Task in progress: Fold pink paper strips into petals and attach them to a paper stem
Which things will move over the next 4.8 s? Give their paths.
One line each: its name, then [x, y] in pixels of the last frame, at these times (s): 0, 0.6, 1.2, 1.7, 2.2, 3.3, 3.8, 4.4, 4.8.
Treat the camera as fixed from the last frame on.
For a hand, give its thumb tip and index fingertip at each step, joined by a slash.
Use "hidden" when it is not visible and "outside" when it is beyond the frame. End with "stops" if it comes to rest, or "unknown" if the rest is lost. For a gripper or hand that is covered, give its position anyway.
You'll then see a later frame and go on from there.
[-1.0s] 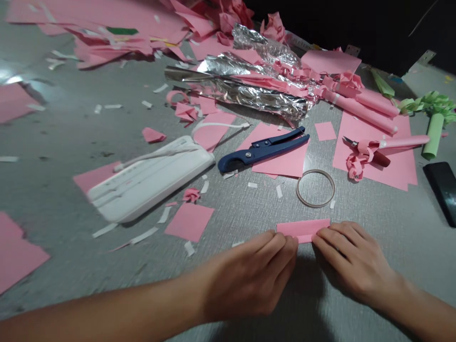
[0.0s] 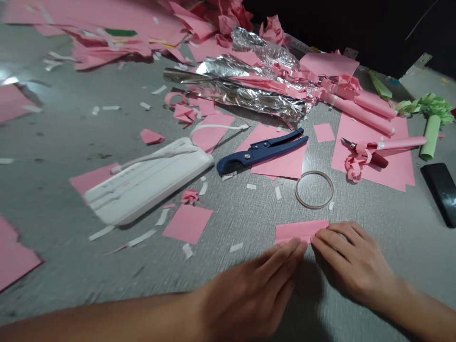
folded pink paper strip: [302, 232] [303, 233] [302, 232] [306, 245] [320, 247] [312, 248] stops
left hand: [291, 288]/[301, 265] [290, 282]/[304, 256] [271, 280]/[290, 258] [293, 269]/[298, 257] [310, 272]/[315, 249] [300, 258]/[303, 260] [302, 266]/[304, 259] [302, 272]/[298, 268] [302, 277]/[302, 267]
right hand: [327, 249]/[311, 241] [316, 280]/[297, 257] [336, 264]/[317, 253] [330, 259]/[316, 261] [339, 255]/[324, 256] [335, 260]/[317, 255] [337, 256]/[315, 250] [339, 255]/[316, 251] [341, 256]/[317, 251]

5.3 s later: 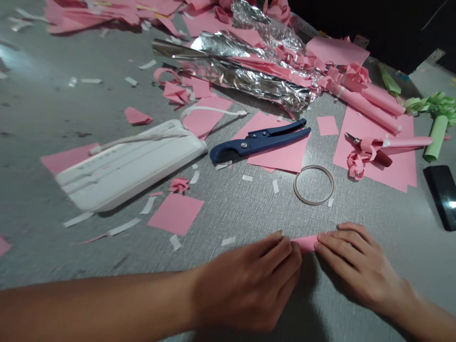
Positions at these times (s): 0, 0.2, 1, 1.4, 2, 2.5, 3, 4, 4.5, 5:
folded pink paper strip: [306, 244] [305, 244] [307, 244] [308, 244] [312, 243] [305, 242] [310, 243] [320, 224] [323, 225] [317, 221]
left hand: [299, 276]/[297, 267] [297, 279]/[296, 267] [284, 292]/[301, 262] [276, 293]/[298, 261] unknown
right hand: [337, 255]/[314, 249] [337, 257]/[314, 248] [338, 265]/[314, 249] [332, 270]/[317, 251] [341, 270]/[325, 250] [326, 280]/[310, 251] [344, 277]/[327, 253] [360, 199]/[348, 190] [350, 210]/[339, 203] [351, 211]/[336, 202]

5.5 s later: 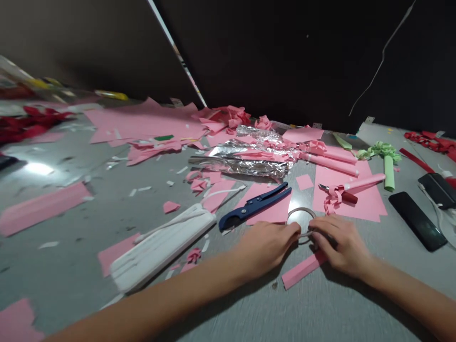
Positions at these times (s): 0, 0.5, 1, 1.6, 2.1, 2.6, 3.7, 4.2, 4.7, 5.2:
thin tape roll: [302, 223] [307, 222] [303, 225] [305, 227] [307, 225] [309, 230] [303, 221] [305, 221] [306, 220] [307, 234]
left hand: [294, 238]/[292, 242] [301, 240]/[302, 236] [302, 236]/[293, 241] [294, 227]/[291, 240] [299, 232]/[296, 241] [301, 224]/[295, 237] [296, 224]/[290, 226] unknown
right hand: [316, 236]/[307, 230] [318, 240]/[308, 240] [319, 241]/[308, 237] [322, 242]/[308, 233] [320, 249]/[310, 240] [319, 241]/[311, 231] unknown

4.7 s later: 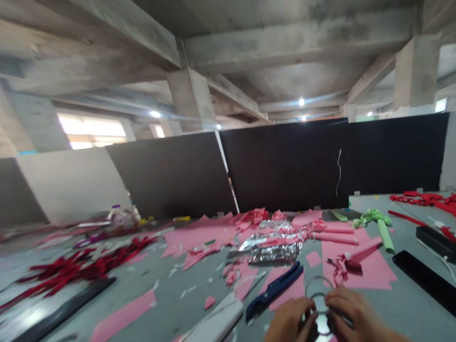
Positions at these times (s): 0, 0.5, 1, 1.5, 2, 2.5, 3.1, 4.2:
thin tape roll: [319, 294] [321, 306] [324, 306] [320, 306] [323, 303] [324, 309] [325, 307] [329, 287]
right hand: [333, 314]/[323, 312] [335, 315]/[325, 317] [334, 319]/[321, 319] [335, 311]/[324, 311] [334, 321]/[322, 322] [332, 323]/[332, 334] [332, 323]/[330, 331] [332, 308]/[328, 312]

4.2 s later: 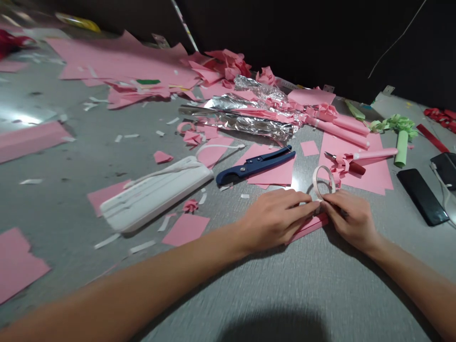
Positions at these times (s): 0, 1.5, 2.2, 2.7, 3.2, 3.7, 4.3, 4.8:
folded pink paper strip: [308, 227] [308, 227] [308, 227] [308, 227] [307, 219] [308, 219] stops
thin tape roll: [324, 183] [329, 185] [314, 179] stops
left hand: [310, 213]/[321, 206] [308, 198]/[311, 205] [302, 192]/[309, 181] [307, 198]/[314, 192] [309, 241]/[308, 242] [307, 236]/[311, 236] [306, 236]/[308, 237] [306, 235]/[308, 239]
right hand: [323, 203]/[316, 203] [322, 210]/[312, 208] [328, 197]/[320, 194] [324, 204]/[324, 212] [332, 192]/[339, 201] [322, 212]/[330, 217] [316, 218]/[328, 223] [318, 216]/[330, 217]

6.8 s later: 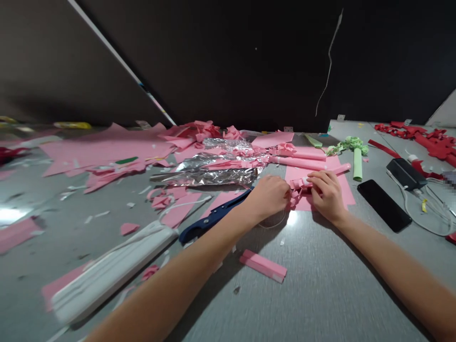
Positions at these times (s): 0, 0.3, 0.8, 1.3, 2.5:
right hand: [313, 185]/[303, 183] [311, 186]/[302, 184] [310, 188]/[300, 187] [306, 194]/[295, 186] [297, 201]/[289, 199]

